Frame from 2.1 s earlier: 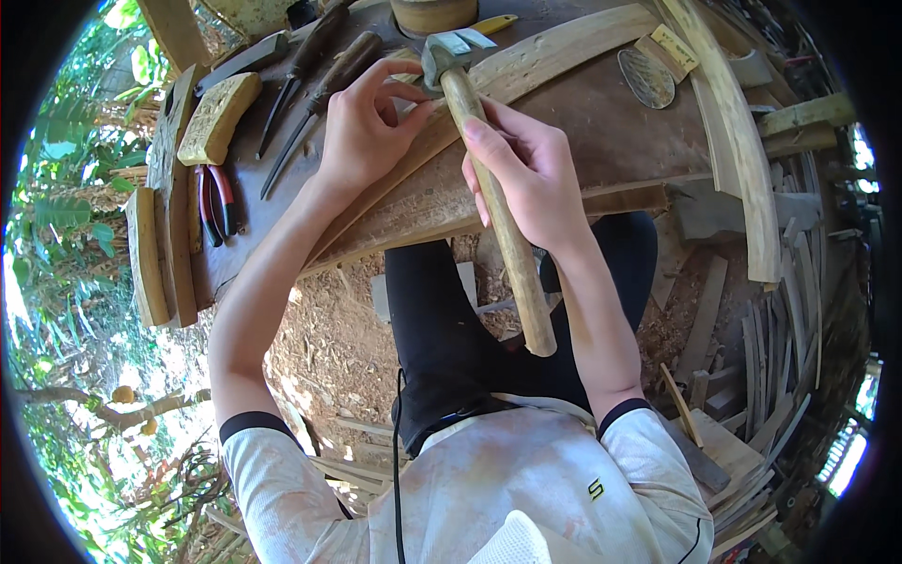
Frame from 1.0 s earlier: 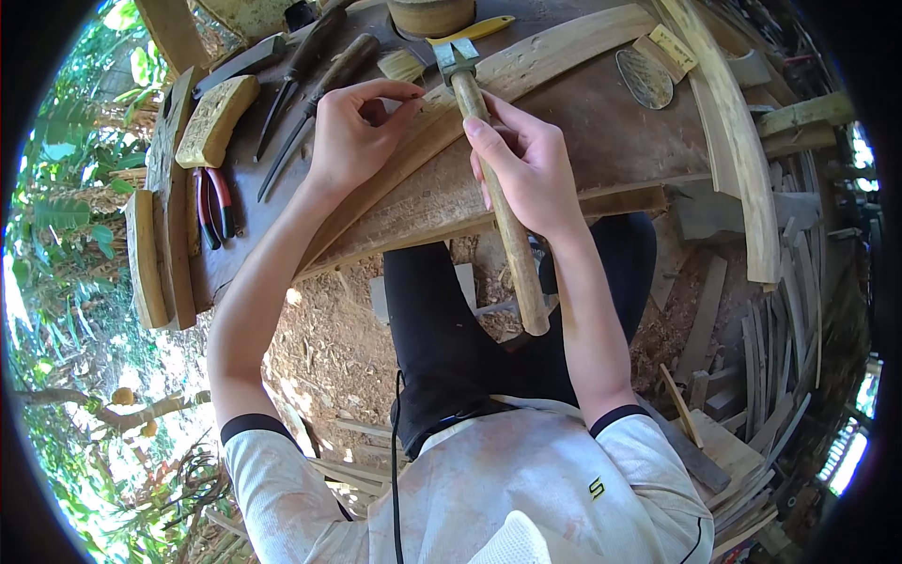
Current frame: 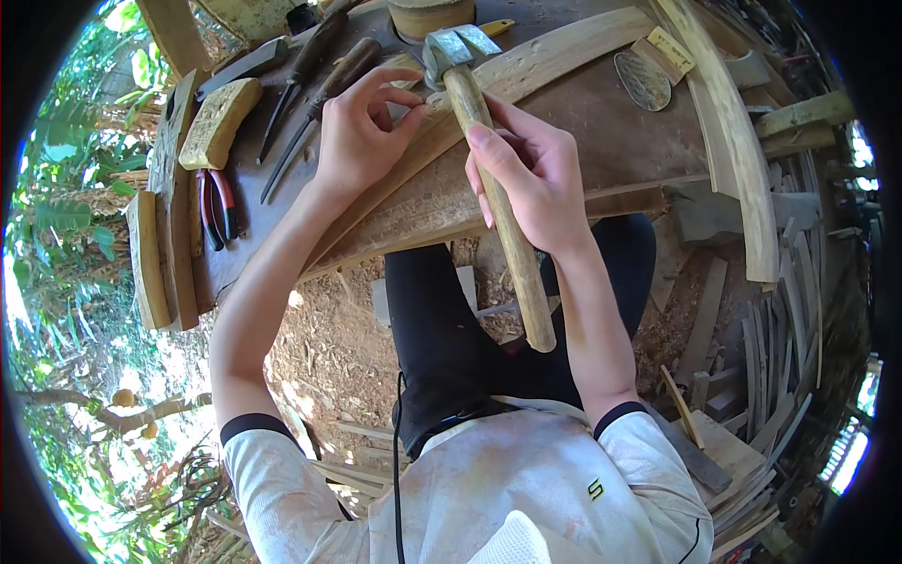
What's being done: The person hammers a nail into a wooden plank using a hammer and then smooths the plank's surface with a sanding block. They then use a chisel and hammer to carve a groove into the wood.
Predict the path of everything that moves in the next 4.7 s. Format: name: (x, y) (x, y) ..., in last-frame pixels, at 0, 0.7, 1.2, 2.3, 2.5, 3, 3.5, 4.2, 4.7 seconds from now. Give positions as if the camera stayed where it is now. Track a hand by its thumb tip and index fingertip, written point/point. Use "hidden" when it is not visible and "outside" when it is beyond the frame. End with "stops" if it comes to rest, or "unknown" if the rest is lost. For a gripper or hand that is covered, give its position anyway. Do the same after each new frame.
left hand: (420, 113)/(412, 77) (416, 114)/(414, 78) (420, 117)/(420, 100) (412, 102)/(414, 93) (414, 106)/(415, 97) (418, 108)/(421, 97) (420, 115)/(423, 65) (415, 112)/(421, 88) (415, 109)/(419, 97)

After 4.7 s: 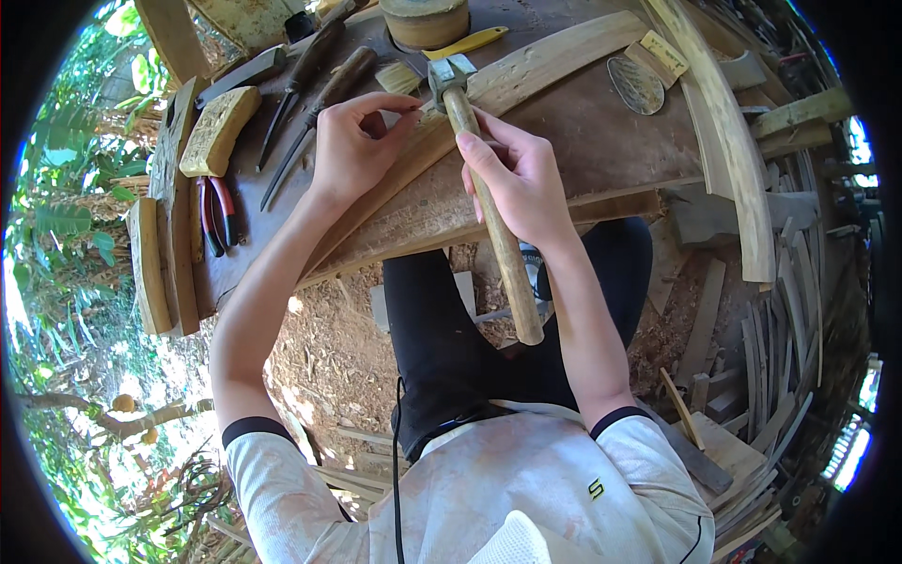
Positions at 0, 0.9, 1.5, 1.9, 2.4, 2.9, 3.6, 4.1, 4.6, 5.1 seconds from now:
claw hammer with wooden handle: (488, 195) (479, 200) (514, 167) (495, 169) (501, 168) (509, 126) (150, 206) (159, 216) (162, 224) (162, 224)
left hand: (410, 117)/(414, 106) (411, 123)/(411, 87) (403, 119)/(404, 113) (392, 114)/(390, 106) (361, 120)/(353, 95) (506, 228)/(498, 201) (154, 245)/(174, 211) (157, 264)/(174, 243) (185, 311)/(189, 298) (339, 293)/(277, 231)
right hand: (461, 136)/(447, 116) (462, 143)/(444, 111) (495, 101)/(475, 87) (476, 107)/(463, 92) (481, 103)/(464, 99) (506, 88)/(503, 70) (490, 101)/(469, 95) (495, 103)/(475, 101) (490, 109)/(480, 100) (592, 97)/(608, 69)

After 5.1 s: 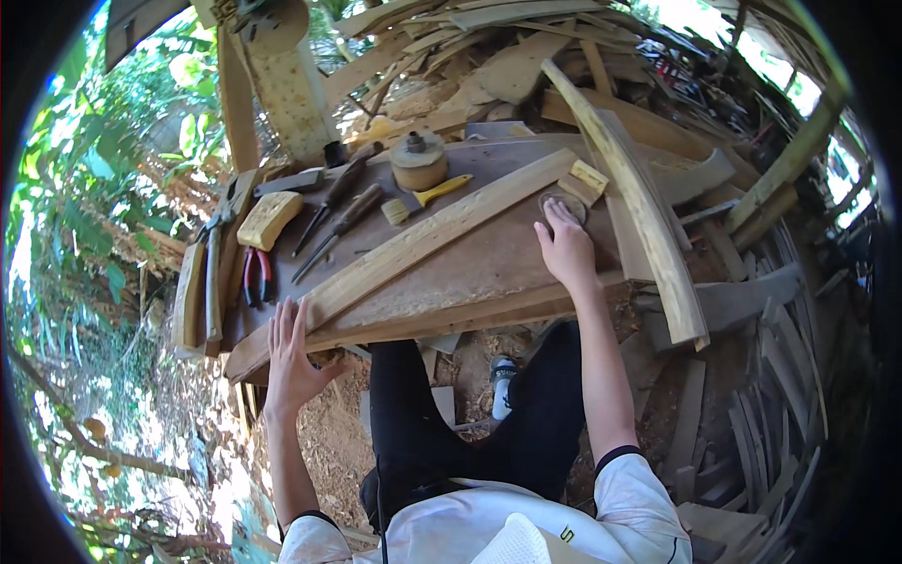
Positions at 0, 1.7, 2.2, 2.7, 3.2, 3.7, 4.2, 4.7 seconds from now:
long flat wooden plank: (402, 251) (405, 264) (394, 284) (378, 300) (375, 305) (390, 299) (378, 308) (385, 299)
round sanding disc: (564, 209) (470, 222) (476, 225) (507, 203) (507, 197) (499, 208) (441, 258) (466, 234)
left hand: (335, 360)/(300, 299) (278, 371)/(274, 336) (259, 403)/(253, 368) (245, 417)/(236, 390) (247, 421)/(239, 393) (298, 411)/(272, 376) (313, 408)/(278, 383) (327, 403)/(291, 376)
right hand: (535, 223)/(549, 199) (466, 238)/(455, 223) (481, 237)/(467, 220) (495, 222)/(485, 207) (499, 219)/(486, 205) (490, 216)/(487, 206) (443, 268)/(431, 252) (451, 258)/(442, 242)

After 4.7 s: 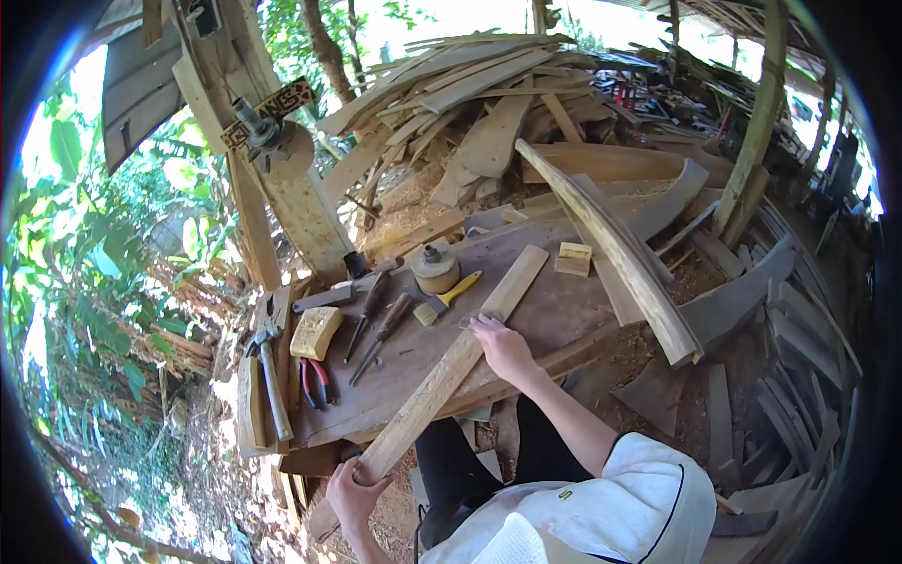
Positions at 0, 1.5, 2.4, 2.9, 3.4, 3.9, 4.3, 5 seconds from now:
long flat wooden plank: (434, 388) (451, 377) (465, 362) (465, 361) (461, 355) (467, 358) (461, 376) (460, 368)
round sanding disc: (486, 323) (370, 502) (398, 474) (429, 416) (434, 368) (411, 425) (446, 353) (460, 325)
left hand: (394, 479)/(358, 462) (395, 515)/(355, 496) (415, 502)/(371, 480) (415, 492)/(386, 477) (389, 478)/(399, 503) (386, 483)/(406, 488) (389, 494)/(409, 502) (385, 506)/(409, 513)
right hand: (477, 344)/(467, 332) (394, 508)/(372, 501) (416, 483)/(398, 475) (449, 428)/(431, 422) (438, 396)/(421, 387) (424, 447)/(403, 438) (452, 381)/(435, 373) (474, 337)/(458, 332)

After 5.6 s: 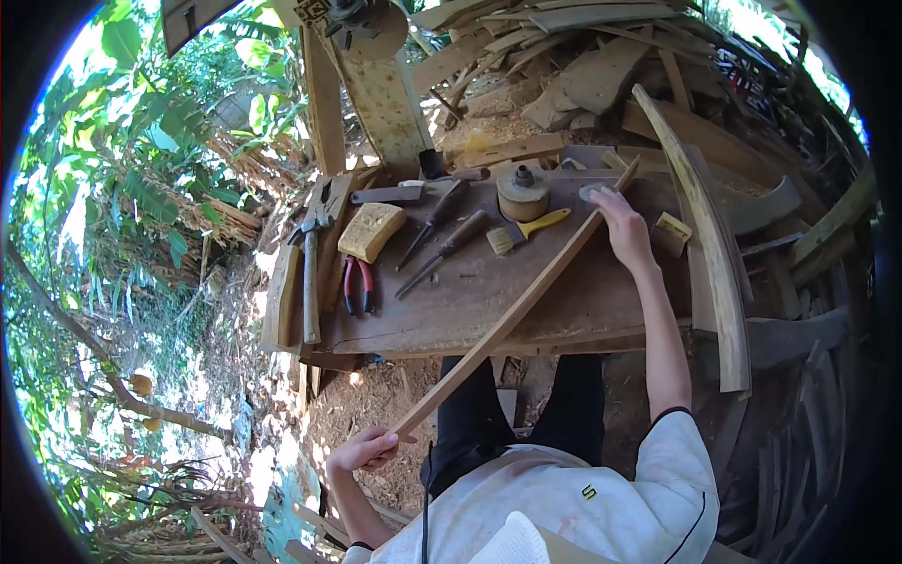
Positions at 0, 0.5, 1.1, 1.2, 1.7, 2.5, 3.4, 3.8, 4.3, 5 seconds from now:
long flat wooden plank: (519, 310) (526, 305) (508, 296) (500, 296) (511, 294) (518, 289) (525, 289) (520, 289) (510, 293) (508, 298)
round sanding disc: (598, 195) (628, 159) (443, 377) (463, 344) (449, 407) (440, 405) (450, 367) (431, 392) (498, 325) (534, 280)
left hand: (396, 434)/(414, 441) (394, 430)/(414, 438) (392, 419)/(430, 452) (394, 417)/(437, 451) (411, 391)/(461, 422) (411, 376)/(449, 403) (385, 391)/(401, 410) (386, 395)/(399, 417) (375, 399)/(387, 417) (415, 407)/(404, 368)
right hand: (600, 212)/(588, 200) (622, 177)/(612, 165) (464, 394)/(441, 386) (477, 368)/(456, 355) (464, 425)/(440, 417) (459, 426)/(433, 420) (450, 392)/(433, 375) (439, 412)/(416, 398) (492, 348)/(480, 328) (514, 307)/(504, 288)

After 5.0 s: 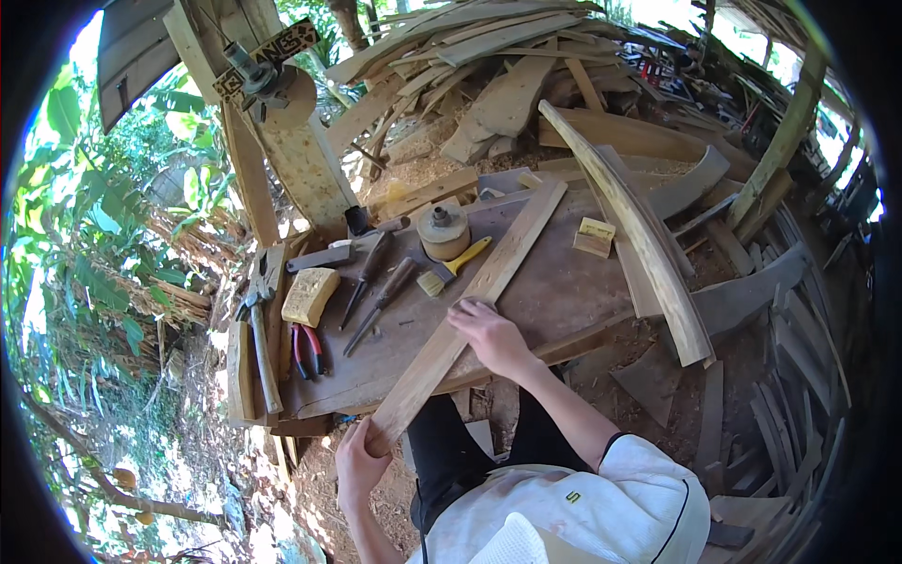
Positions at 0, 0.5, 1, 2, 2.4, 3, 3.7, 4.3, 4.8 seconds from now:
long flat wooden plank: (454, 333) (437, 351) (434, 355) (430, 361) (427, 366) (423, 370) stops
round sanding disc: (474, 310) (468, 312) (496, 279) (483, 303) (486, 307) (478, 307) (493, 292) (514, 268) (495, 290)
left hand: (388, 453)/(368, 419) (352, 483)/(334, 449) (345, 482)/(329, 449) (380, 447)/(357, 422) (383, 446)/(357, 418) (379, 451)/(357, 420) (369, 458)/(349, 427) (368, 461)/(346, 429) (377, 457)/(353, 425)
right hand: (459, 340)/(446, 325) (467, 329)/(455, 316) (485, 303)/(471, 286) (479, 315)/(467, 301) (484, 316)/(473, 303) (483, 323)/(465, 308) (496, 295)/(483, 284) (501, 281)/(495, 269) (491, 309)/(483, 297)

